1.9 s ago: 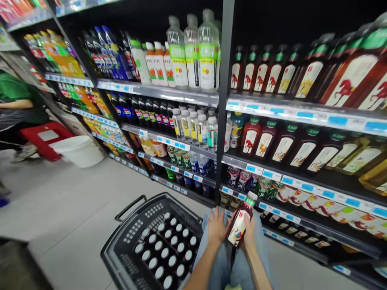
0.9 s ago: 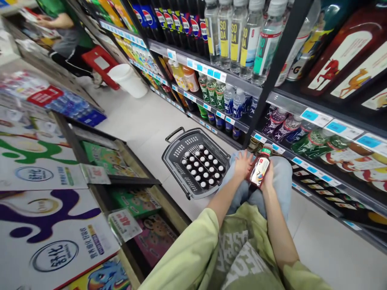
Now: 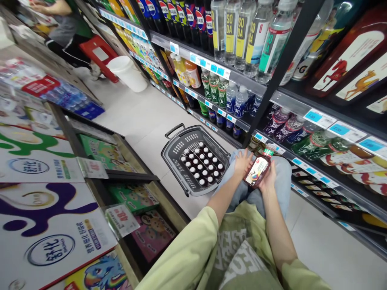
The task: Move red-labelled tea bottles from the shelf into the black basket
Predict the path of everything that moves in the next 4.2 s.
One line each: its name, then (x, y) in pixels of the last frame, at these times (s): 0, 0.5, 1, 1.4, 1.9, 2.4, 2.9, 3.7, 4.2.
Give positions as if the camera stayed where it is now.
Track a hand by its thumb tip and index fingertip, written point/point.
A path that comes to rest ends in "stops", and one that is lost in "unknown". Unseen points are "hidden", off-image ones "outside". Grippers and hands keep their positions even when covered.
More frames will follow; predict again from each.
dark tea bottle with bird label: (258, 168) (270, 173) (265, 169) (261, 172) (261, 172) (252, 179) (238, 189) (240, 205) (226, 196)
left hand: (250, 160)/(252, 154) (254, 164)/(252, 153) (252, 165)/(253, 154) (252, 164)/(252, 153) (251, 165)/(253, 153) (231, 166)/(233, 166) (216, 176)/(223, 174) (229, 189)/(235, 182) (216, 173)/(211, 178)
right hand: (271, 160)/(258, 158) (281, 162)/(266, 158) (278, 160)/(263, 158) (273, 160)/(262, 155) (271, 160)/(262, 156) (255, 166)/(247, 164) (230, 187)/(237, 178) (233, 195)/(227, 186) (225, 210)/(221, 184)

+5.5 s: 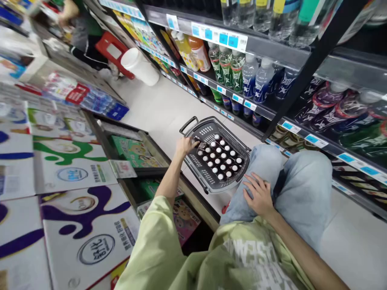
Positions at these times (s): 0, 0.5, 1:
dark tea bottle with bird label: (200, 147) (204, 135) (206, 141)
left hand: (199, 141)/(191, 140) (204, 129)/(198, 131) (209, 138)/(205, 138)

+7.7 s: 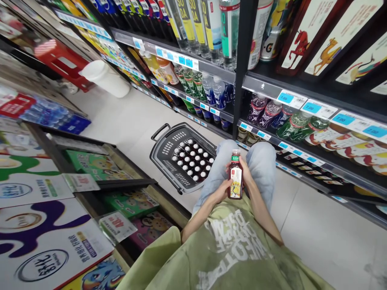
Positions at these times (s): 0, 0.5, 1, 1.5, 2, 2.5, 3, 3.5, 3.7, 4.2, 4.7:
left hand: (234, 180)/(241, 181) (234, 176)/(241, 175) (233, 174)/(241, 177) (228, 173)/(242, 178) (231, 174)/(239, 175) (234, 180)/(239, 175) (239, 188)/(239, 175) unknown

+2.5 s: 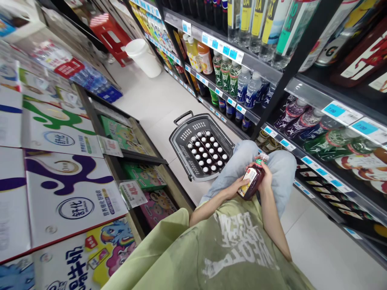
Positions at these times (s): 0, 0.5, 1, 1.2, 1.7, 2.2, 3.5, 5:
dark tea bottle with yellow picture label: (252, 179) (252, 178) (251, 176) (251, 176) (252, 177) (254, 180) (252, 175) (259, 175)
left hand: (250, 181)/(253, 177) (254, 190)/(254, 177) unknown
right hand: (261, 162)/(255, 158) (261, 162)/(255, 160) (256, 158)/(252, 162) (253, 160)/(251, 162) (254, 160)/(252, 161) (259, 161)/(254, 159) (256, 161)/(255, 162) (273, 165)/(268, 157)

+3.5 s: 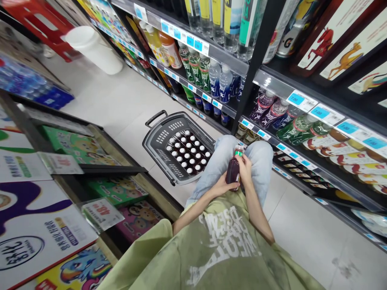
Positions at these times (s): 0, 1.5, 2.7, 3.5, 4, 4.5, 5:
dark tea bottle with yellow picture label: (234, 170) (240, 170) (230, 191) (203, 187) (178, 171) (187, 174) (187, 170)
left hand: (240, 186)/(237, 171) (239, 193)/(236, 163) unknown
right hand: (235, 156)/(235, 157) (252, 158)/(247, 151) (224, 175)/(220, 172) (213, 173)/(211, 172) (214, 171)/(213, 170) stops

